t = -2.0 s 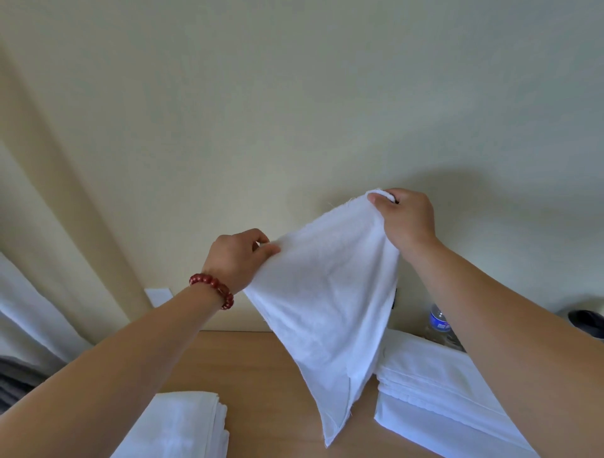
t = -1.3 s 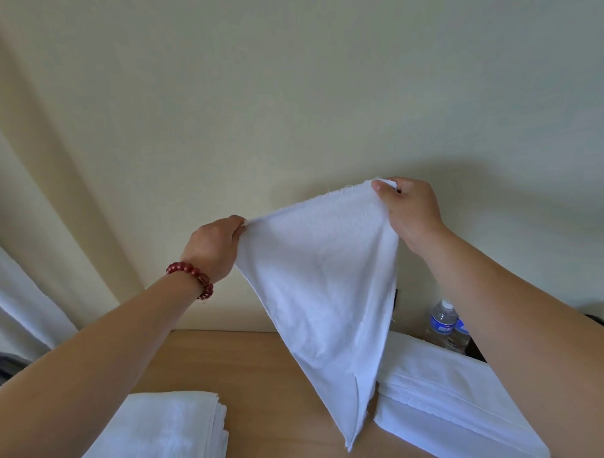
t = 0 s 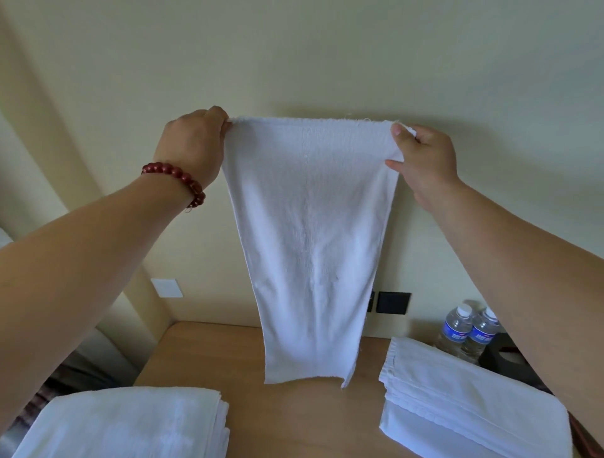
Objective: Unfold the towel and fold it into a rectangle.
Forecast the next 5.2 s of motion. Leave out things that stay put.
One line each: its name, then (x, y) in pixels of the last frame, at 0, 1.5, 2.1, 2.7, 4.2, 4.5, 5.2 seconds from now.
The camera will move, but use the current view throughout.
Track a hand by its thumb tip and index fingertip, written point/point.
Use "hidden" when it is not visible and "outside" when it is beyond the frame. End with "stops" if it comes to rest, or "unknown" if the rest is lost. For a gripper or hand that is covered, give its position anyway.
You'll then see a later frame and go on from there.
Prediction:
white hand towel: (310, 236) outside outside (326, 440) (330, 412) (328, 405) (330, 405)
left hand: (221, 115)/(215, 123) outside outside (279, 375)/(277, 372) (302, 359)/(299, 354) (290, 357)/(297, 352) (339, 361)/(332, 348)
right hand: (395, 129)/(404, 145) outside outside (363, 367)/(359, 366) (354, 368)/(355, 363) (361, 353)/(360, 356) (358, 337)/(355, 342)

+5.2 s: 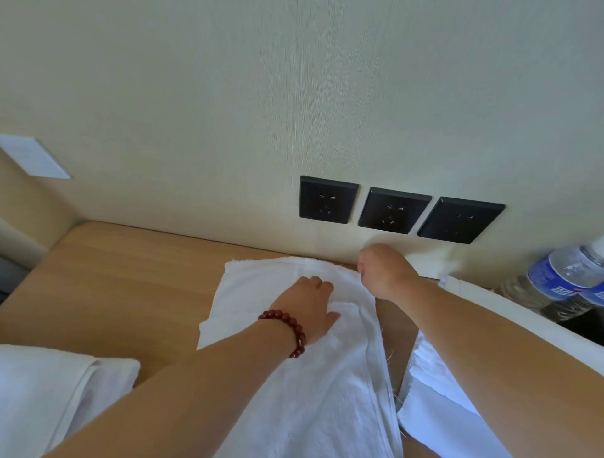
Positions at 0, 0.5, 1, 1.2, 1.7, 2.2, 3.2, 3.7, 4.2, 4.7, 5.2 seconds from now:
white hand towel: (316, 373) (323, 376) (326, 377) (323, 380) (312, 390) outside hidden hidden hidden hidden hidden
left hand: (339, 308)/(329, 285) (338, 293)/(340, 293) (340, 286)/(340, 284) (343, 287)/(343, 283) (318, 312)/(312, 281) (381, 346)/(369, 299) unknown
right hand: (374, 272)/(367, 280) (369, 284)/(352, 284) (347, 299)/(353, 305) (357, 293)/(352, 297) (371, 271)/(354, 278) (540, 213)/(479, 268) unknown

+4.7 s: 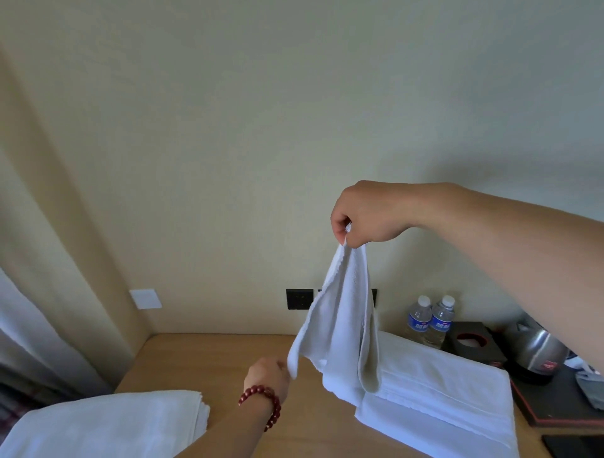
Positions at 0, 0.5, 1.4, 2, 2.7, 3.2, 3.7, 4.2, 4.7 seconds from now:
white hand towel: (344, 326) (349, 358) (363, 362) (367, 350) (357, 352) (359, 369) (346, 367) (356, 365) (349, 346)
left hand: (278, 367)/(289, 377) (326, 348)/(320, 330) (347, 310)/(339, 308) (350, 305)/(362, 315) (344, 315)/(339, 326) (357, 363)/(365, 353) (334, 345)/(349, 353) (362, 389)/(375, 374) (359, 359)/(348, 359)
right hand: (350, 236)/(347, 245) (351, 257)/(345, 266) (349, 269)/(344, 276) (353, 272)/(348, 278) (361, 263)/(355, 271) (362, 257)/(357, 264) (364, 254)/(359, 261) (368, 254)/(363, 260) (370, 248)/(366, 254)

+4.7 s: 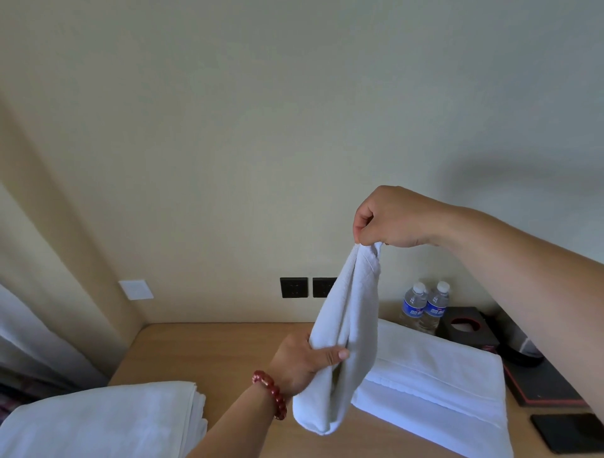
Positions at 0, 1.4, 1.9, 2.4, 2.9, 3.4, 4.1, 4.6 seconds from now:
white hand towel: (343, 340) (348, 316) (352, 318) (337, 336) (348, 317) (344, 316) (346, 331) (341, 356)
left hand: (354, 352)/(343, 351) (343, 318)/(321, 316) (311, 311)/(308, 332) (308, 313)/(296, 334) (311, 318)/(300, 338) (296, 324)/(302, 325) (291, 344)/(303, 327) (293, 353)/(291, 362)
right hand: (366, 238)/(361, 245) (352, 233)/(357, 220) (370, 232)/(372, 225) (357, 236)/(357, 238) (362, 233)/(363, 235) (365, 227)/(366, 228) (371, 234)/(370, 238) (390, 291)/(387, 295)

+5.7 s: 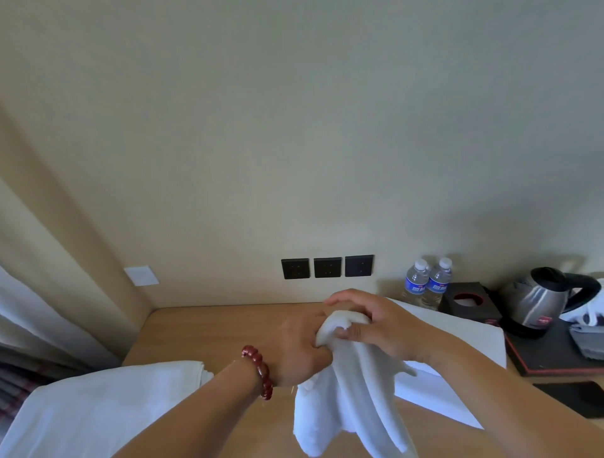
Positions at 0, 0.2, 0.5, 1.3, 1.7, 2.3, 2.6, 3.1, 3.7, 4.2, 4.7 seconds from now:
white hand towel: (351, 387) (357, 375) (367, 368) (373, 383) (372, 374) (378, 379) (374, 382) (357, 407) (377, 391) (349, 374) (348, 394)
left hand: (330, 350)/(344, 342) (330, 342)/(333, 344) (341, 322)/(351, 322) (364, 331)/(351, 340) (340, 320)/(346, 338) (345, 340)/(343, 340) (342, 320)/(338, 337) (357, 324)/(365, 339) (347, 332)/(328, 325) (339, 327)/(331, 344) (333, 302)/(339, 323)
right hand: (333, 330)/(326, 302) (348, 312)/(345, 318) (356, 296)/(359, 311) (345, 304)/(363, 319) (345, 303)/(377, 318) (365, 301)/(392, 325) (376, 305)/(387, 325) (339, 351)/(338, 336) (358, 324)/(360, 332) (353, 324)/(355, 331) (338, 332)/(341, 315)

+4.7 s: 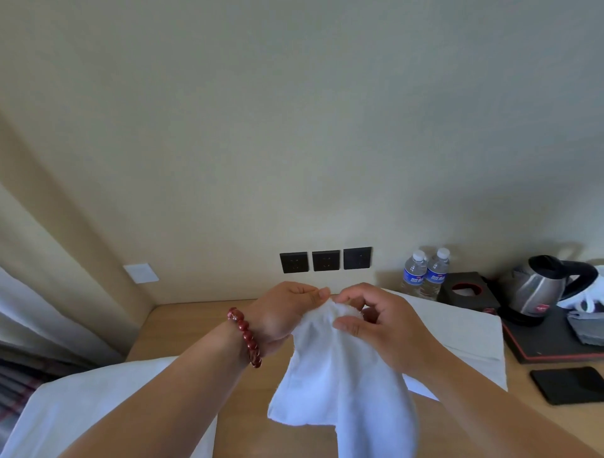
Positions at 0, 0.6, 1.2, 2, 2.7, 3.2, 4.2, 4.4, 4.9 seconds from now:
white hand towel: (344, 382) (347, 369) (358, 382) (377, 393) (344, 378) (347, 347) (317, 342) (307, 326) (299, 300)
left hand: (329, 293)/(335, 313) (329, 300)/(337, 316) (328, 295)/(344, 310) (354, 301)/(368, 320) (330, 291)/(323, 306) (282, 244)/(280, 256) (266, 223)/(259, 247) (269, 221)/(260, 245) (281, 205)/(270, 228)
right hand: (334, 322)/(337, 305) (355, 308)/(354, 317) (341, 305)/(335, 311) (364, 290)/(374, 304) (334, 330)/(334, 317) (352, 336)/(352, 322) (347, 334)/(323, 326) (341, 344)/(327, 335) (344, 338)/(353, 345)

